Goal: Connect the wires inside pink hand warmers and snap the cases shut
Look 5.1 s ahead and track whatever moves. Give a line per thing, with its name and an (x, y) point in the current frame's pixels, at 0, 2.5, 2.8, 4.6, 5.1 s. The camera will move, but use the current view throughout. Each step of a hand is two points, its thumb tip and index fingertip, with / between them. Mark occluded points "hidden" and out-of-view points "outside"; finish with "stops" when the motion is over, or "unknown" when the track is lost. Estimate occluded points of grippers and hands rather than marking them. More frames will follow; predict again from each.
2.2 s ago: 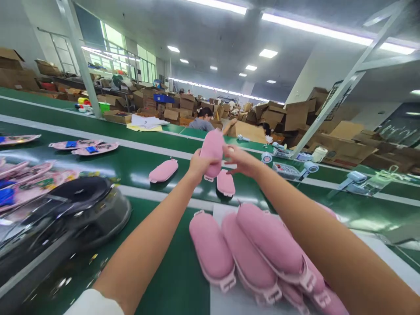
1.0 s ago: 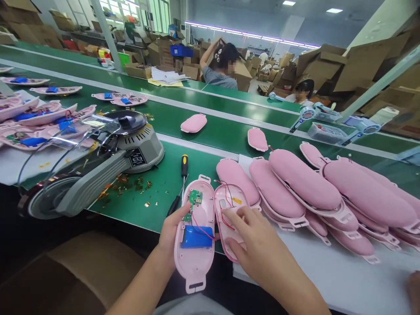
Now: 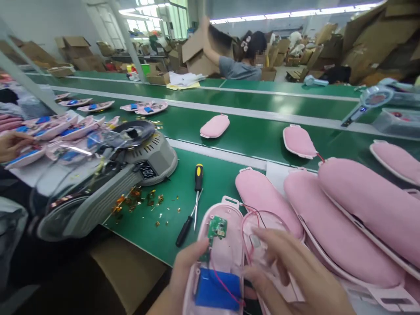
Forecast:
pink hand warmer: (233, 261) (247, 267) hidden hidden hidden
small black screwdriver: (188, 222) hidden hidden hidden (202, 193)
left hand: (209, 240)/(250, 265) (203, 231)/(229, 231) unknown

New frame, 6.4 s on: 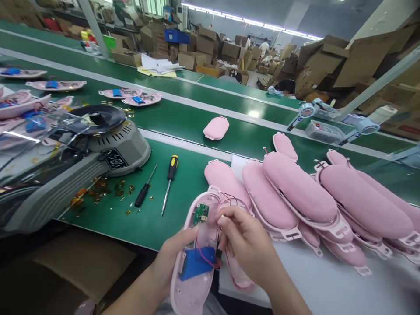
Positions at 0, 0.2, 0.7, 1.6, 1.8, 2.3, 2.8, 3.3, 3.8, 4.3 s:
pink hand warmer: (210, 249) (210, 250) (210, 252) (220, 247) (217, 247) (217, 255) (221, 256) (218, 246) (220, 247) (209, 242)
left hand: (202, 227)/(216, 235) (203, 232)/(219, 226) (208, 233)/(219, 208) (209, 229)/(219, 219) (206, 229)/(218, 231) (202, 236)/(211, 200) (207, 242)/(211, 201) (211, 226)/(213, 203) (208, 229)/(196, 191) (202, 231)/(195, 196)
right hand: (219, 216)/(213, 224) (214, 219)/(215, 218) (217, 227)/(216, 235) (227, 194)/(227, 201) (228, 201)/(226, 214) (225, 232)/(222, 246) (226, 235)/(232, 243) (250, 252)/(260, 234) (254, 273)/(247, 265) (235, 268)/(230, 269)

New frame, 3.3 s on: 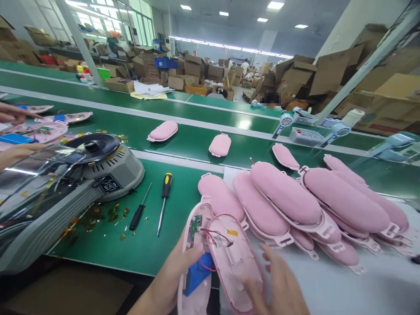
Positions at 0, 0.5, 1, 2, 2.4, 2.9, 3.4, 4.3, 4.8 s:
pink hand warmer: (215, 261) (216, 261) (205, 257) (207, 258) (208, 255) (208, 251) (204, 254) (206, 257) (203, 258)
left hand: (206, 240)/(208, 216) (204, 243)/(190, 206) (198, 246)/(190, 211) (188, 234)/(184, 215) (186, 256)/(192, 230) (194, 231)/(194, 239) (187, 234)/(191, 209) (195, 226)/(198, 219) (194, 236)/(204, 234)
right hand: (247, 263)/(256, 243) (250, 283)/(245, 277) (232, 281)/(228, 283) (232, 274)/(231, 276) (235, 264)/(235, 265) (234, 262)/(233, 267) (225, 261)/(225, 267) (224, 276)/(222, 278) (220, 279)/(221, 267)

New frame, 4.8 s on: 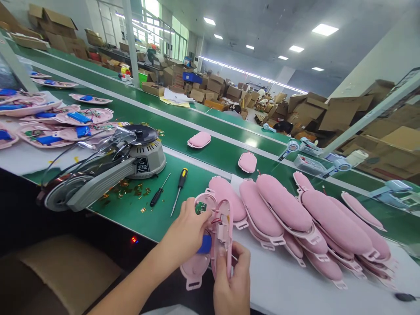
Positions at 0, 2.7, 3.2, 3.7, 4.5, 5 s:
pink hand warmer: (211, 236) (202, 229) (215, 252) (204, 267) (222, 220) (222, 218)
left hand: (207, 218)/(212, 220) (214, 249)/(216, 209) (215, 237)/(226, 225) unknown

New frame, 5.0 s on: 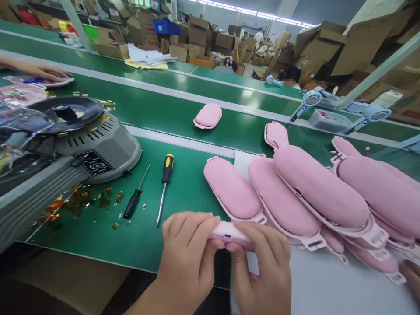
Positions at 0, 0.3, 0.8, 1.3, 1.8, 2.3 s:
pink hand warmer: (227, 234) (229, 228) (237, 248) (269, 301) (237, 259) (249, 283)
left hand: (213, 236)/(223, 225) (212, 227)/(224, 221) (210, 244)/(218, 231) (246, 303)/(251, 253) (229, 236)/(226, 204) (204, 278)/(212, 248)
right hand: (236, 242)/(238, 226) (237, 232)/(234, 222) (266, 265)/(265, 247) outside/(295, 281) (281, 239)/(264, 218) (300, 287)/(317, 255)

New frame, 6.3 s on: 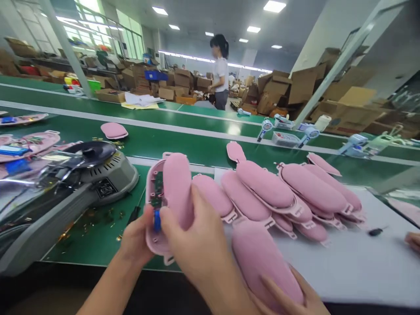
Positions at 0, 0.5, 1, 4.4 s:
pink hand warmer: hidden hidden (122, 261) (123, 212)
pink hand warmer: (114, 130) (114, 130) (114, 130) (92, 133)

